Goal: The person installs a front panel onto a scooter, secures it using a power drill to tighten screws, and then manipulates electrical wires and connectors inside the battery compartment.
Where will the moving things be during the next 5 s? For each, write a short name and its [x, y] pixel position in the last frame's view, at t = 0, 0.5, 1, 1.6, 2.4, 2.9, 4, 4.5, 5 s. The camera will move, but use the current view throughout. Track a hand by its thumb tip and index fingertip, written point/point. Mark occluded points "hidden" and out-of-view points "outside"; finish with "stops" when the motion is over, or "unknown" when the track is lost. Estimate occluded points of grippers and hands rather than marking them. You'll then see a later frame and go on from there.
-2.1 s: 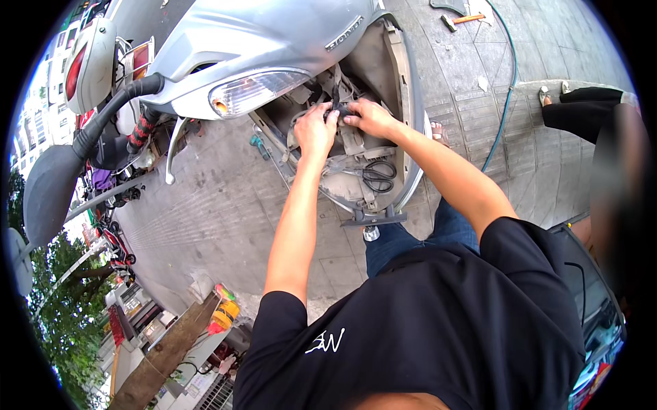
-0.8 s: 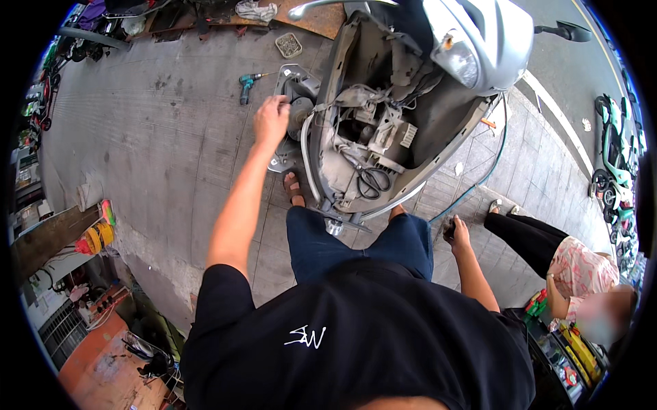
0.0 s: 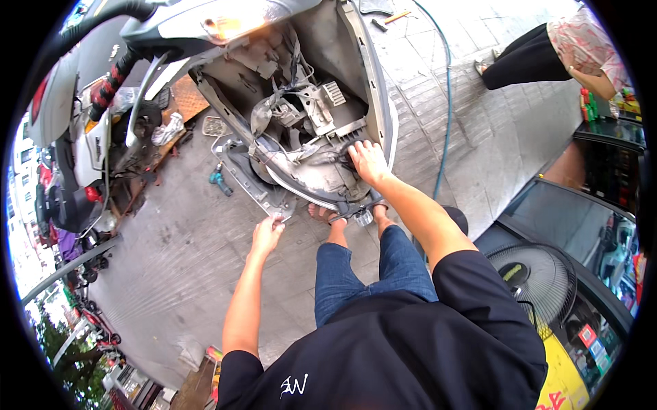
silver and gold scooter front panel: [249, 176] [249, 176] [249, 176] [251, 212] [290, 179] [320, 196] [280, 161] [262, 183] [255, 179]
coiled black cable: [349, 160] [436, 187] [419, 179] [397, 171] hidden hidden hidden hidden hidden
left hand: [282, 228]/[280, 220] [253, 224]/[254, 207] [252, 204]/[254, 198] [251, 227]/[254, 218] [283, 209]/[251, 183] [260, 190]/[250, 183] [242, 107]/[246, 106] [238, 132]/[248, 130] [271, 106]/[259, 92]
right hand: [356, 161]/[352, 153] [432, 185]/[436, 188] [423, 192]/[431, 186] [410, 220]/[414, 219] [391, 157]/[383, 155] [394, 146]/[390, 144] [262, 109]/[283, 103] [276, 144]/[291, 130] [276, 135]/[292, 125]

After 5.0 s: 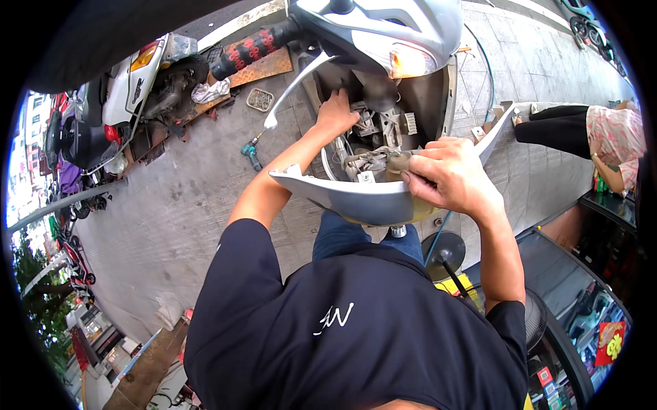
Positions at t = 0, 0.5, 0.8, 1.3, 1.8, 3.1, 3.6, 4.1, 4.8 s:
silver and gold scooter front panel: [378, 198] [399, 196] [398, 196] [390, 184] [387, 183] [392, 136] [390, 129] [393, 118] [398, 117]
left hand: [353, 111]/[342, 93] [341, 100]/[335, 85] [341, 101]/[336, 81] [346, 103]/[343, 87] [350, 99]/[343, 89] [328, 142]/[325, 137] [333, 155]/[322, 155] [341, 146]/[328, 147] [356, 141]/[332, 138]
right hand: [413, 176]/[428, 174] [427, 177]/[440, 176] [423, 175]/[437, 174] [425, 164]/[436, 161] [420, 162]/[433, 158] [421, 93]/[417, 80] [452, 124]/[448, 122] [456, 115]/[454, 115] [462, 113]/[461, 113]

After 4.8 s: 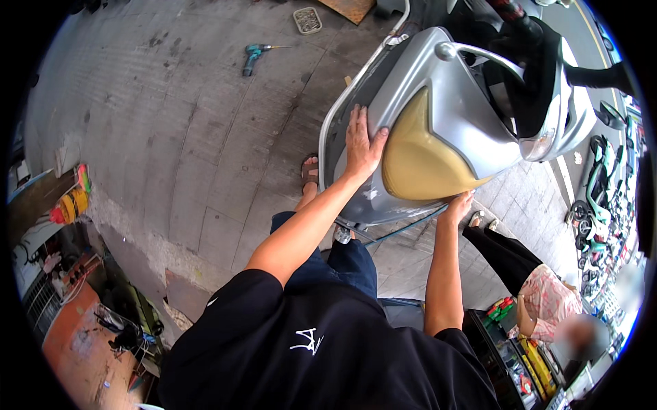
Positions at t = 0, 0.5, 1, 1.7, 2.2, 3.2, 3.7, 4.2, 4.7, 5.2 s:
silver and gold scooter front panel: [426, 143] [421, 147] [428, 145] [432, 148] [419, 144] [444, 143] [419, 120] [471, 69] stops
left hand: [386, 131]/[363, 108] [330, 172]/[329, 180] [325, 176]/[327, 203] [329, 181]/[331, 205] [324, 169]/[332, 199] [388, 156]/[369, 145] [328, 128]/[336, 125] [227, 74]/[226, 81] [234, 72]/[230, 79] [240, 62]/[238, 64]
right hand: [472, 187]/[467, 185] [398, 214]/[387, 216] [384, 213]/[373, 215] [383, 213]/[370, 215] [378, 210]/[365, 212] [410, 196]/[403, 199] [427, 198]/[421, 202] [413, 225]/[413, 220] [440, 240]/[436, 237] [443, 227]/[438, 231]

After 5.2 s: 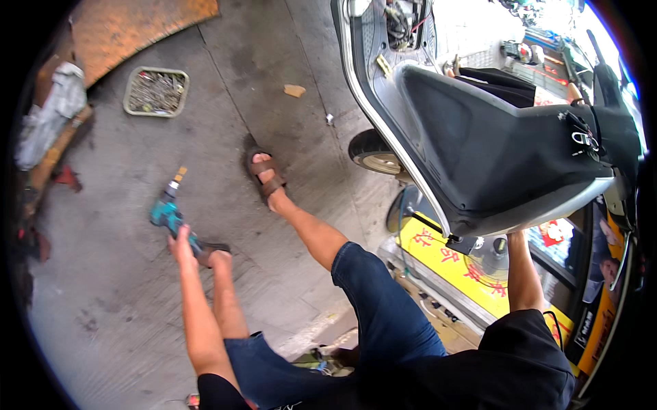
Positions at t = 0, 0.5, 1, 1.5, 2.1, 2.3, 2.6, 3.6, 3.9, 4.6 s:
teal cordless drill: [169, 215] [83, 154] [425, 14] [443, 105] outside outside hidden hidden [607, 83] [614, 103]
small metal screw: hidden hidden hidden hidden [506, 124] [541, 124] [571, 111] [598, 175] [607, 169] [611, 167]
left hand: [183, 225]/[179, 224] [94, 278]/[167, 171] [449, 76]/[323, 39] [444, 153]/[387, 123] [471, 77]/[307, 18] [557, 36]/outside unknown
right hand: [526, 196]/[520, 194] [381, 209]/[379, 216] [366, 92]/[376, 96] [377, 89]/[377, 93] [511, 133]/[505, 125] [542, 128]/[539, 122] [573, 114]/[567, 105] [580, 202]/[572, 213] [568, 191]/[559, 216] [565, 193]/[562, 213]

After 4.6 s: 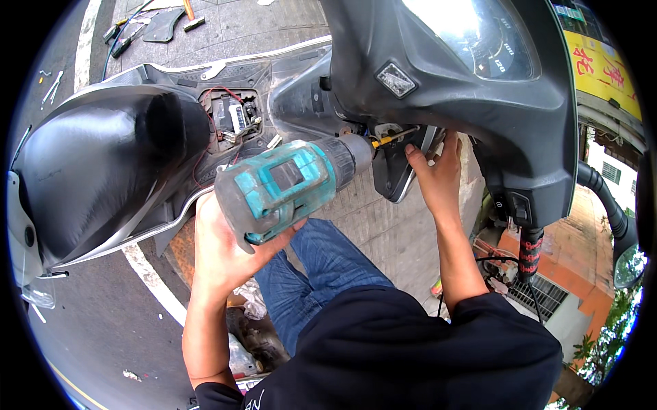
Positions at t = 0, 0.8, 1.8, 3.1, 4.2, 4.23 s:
teal cordless drill: [287, 184] [357, 207] [269, 309] [231, 309] [438, 225] [439, 224]
left hand: [296, 222]/[277, 177] [344, 242]/[334, 141] [306, 275]/[232, 167] [244, 308]/[235, 302] [350, 262]/[328, 243] [350, 254]/[323, 235]
right hand: [409, 149]/[446, 121] [404, 150]/[434, 125] [431, 161]/[460, 138] [281, 148]/[282, 133] [438, 221]/[430, 218] [440, 218]/[433, 216]

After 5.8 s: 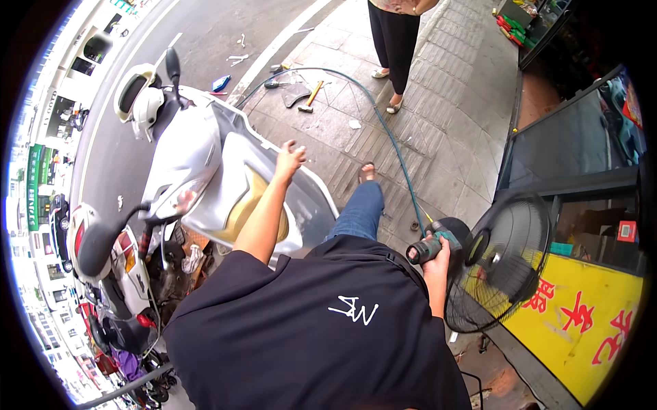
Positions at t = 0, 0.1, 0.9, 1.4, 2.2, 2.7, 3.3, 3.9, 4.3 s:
teal cordless drill: [435, 244] [443, 227] [348, 49] [283, 68] [279, 95] [266, 98] [232, 102] [224, 104] [208, 124]
scooter handlebar with silver cowl: [185, 159] [185, 159] [185, 159] [176, 170] [194, 197] stops
left hand: [303, 147]/[295, 142] [271, 121]/[267, 124] [180, 123]/[190, 120] [201, 127]/[213, 121] [279, 158]/[279, 163] [279, 159]/[280, 161] [236, 151]/[230, 155] [236, 147]/[230, 152] [229, 141]/[232, 152]
right hand: [441, 238]/[432, 234] [451, 221]/[440, 217] [343, 46]/[342, 52] [280, 70]/[284, 76] [280, 94]/[285, 97] [267, 96]/[274, 99] [233, 94]/[242, 106] [230, 96]/[229, 104] [211, 113]/[217, 124]

